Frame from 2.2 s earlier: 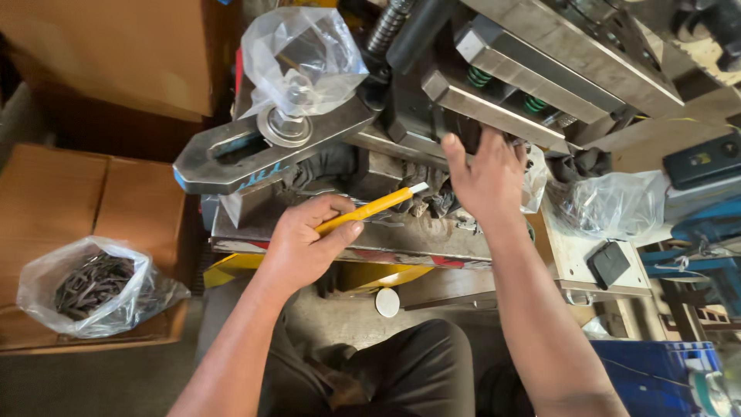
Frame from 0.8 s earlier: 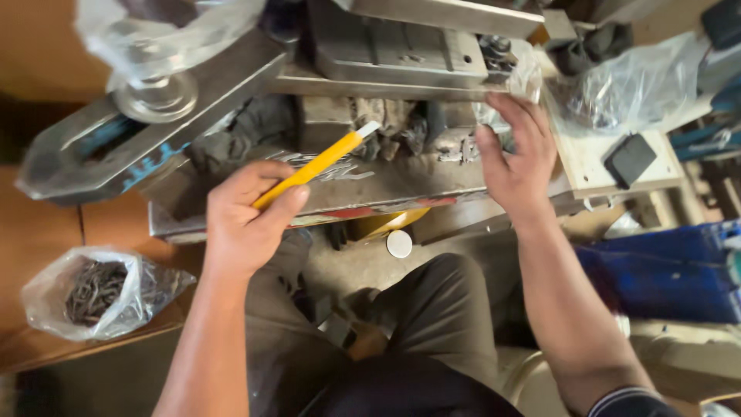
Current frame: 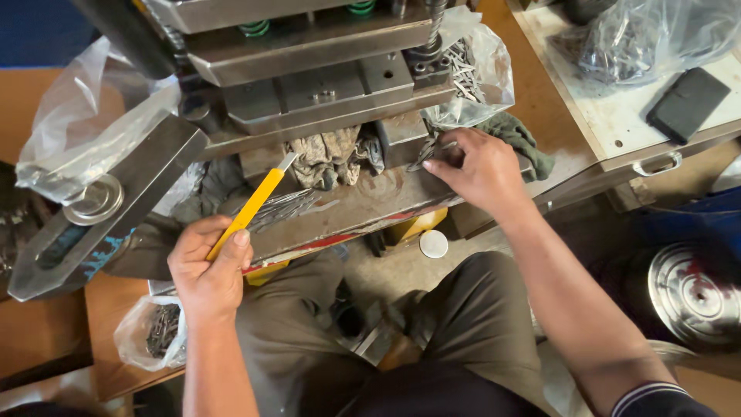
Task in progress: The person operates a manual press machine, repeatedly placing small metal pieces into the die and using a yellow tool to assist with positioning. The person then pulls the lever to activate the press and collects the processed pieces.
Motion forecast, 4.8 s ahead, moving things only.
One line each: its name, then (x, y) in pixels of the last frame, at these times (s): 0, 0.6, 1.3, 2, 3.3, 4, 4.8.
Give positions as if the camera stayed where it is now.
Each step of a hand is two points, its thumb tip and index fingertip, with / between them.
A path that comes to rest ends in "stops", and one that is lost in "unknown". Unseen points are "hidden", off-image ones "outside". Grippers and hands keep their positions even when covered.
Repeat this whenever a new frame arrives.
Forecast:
yellow tool with metal tip: (255, 204) (260, 199) (259, 200) (239, 208) (235, 202) (227, 205) (226, 205)
small thin metal piece: (428, 153) (452, 137) hidden hidden hidden hidden hidden
left hand: (242, 236)/(230, 222) (251, 229)/(241, 216) (254, 226)/(247, 215) (239, 233)/(236, 219) (235, 227)/(231, 215) (229, 229)/(225, 217) (228, 231)/(226, 218)
right hand: (428, 167)/(446, 141) (463, 143)/(468, 139) (376, 115)/(369, 105) (287, 65)/(300, 6) (311, 90)/(322, 9) (316, 93)/(359, 15) (315, 103)/(346, 7)

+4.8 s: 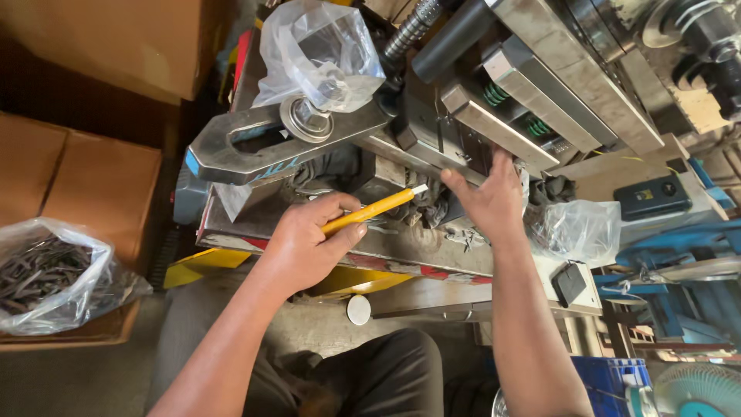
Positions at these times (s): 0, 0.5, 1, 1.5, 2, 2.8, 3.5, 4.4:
yellow tool with metal tip: (374, 210) (374, 212) (374, 208) (414, 131) (405, 138) (346, 188) (430, 140) (418, 140)
left hand: (362, 230)/(360, 219) (363, 231)/(361, 218) (359, 227)/(358, 214) (398, 144)/(391, 132) (384, 156)/(380, 152) (323, 209)/(321, 205) (414, 143)/(410, 138) (401, 150)/(400, 148)
right hand: (444, 176)/(496, 138) (445, 174)/(493, 130) (443, 188)/(489, 141) (414, 164)/(445, 110) (423, 165)/(448, 116) (387, 73)/(392, 40) (424, 167)/(455, 130) (418, 168)/(455, 124)

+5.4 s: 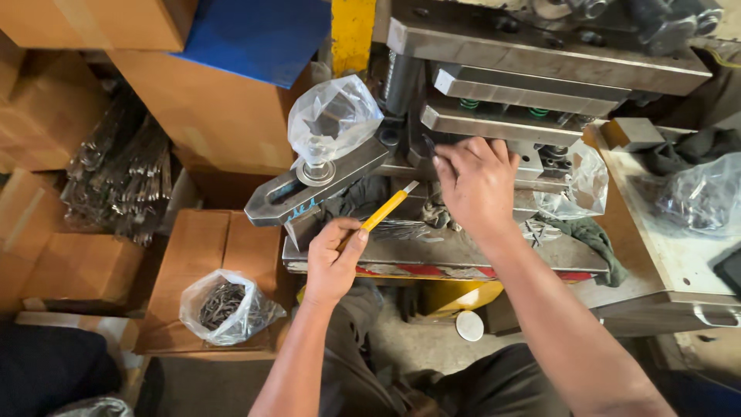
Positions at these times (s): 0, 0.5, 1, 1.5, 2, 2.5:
right hand: (437, 161)/(439, 152) (427, 186)/(433, 126) (428, 172)/(441, 110) (428, 169)/(446, 118) (426, 175)/(441, 107) (457, 191)/(460, 152)

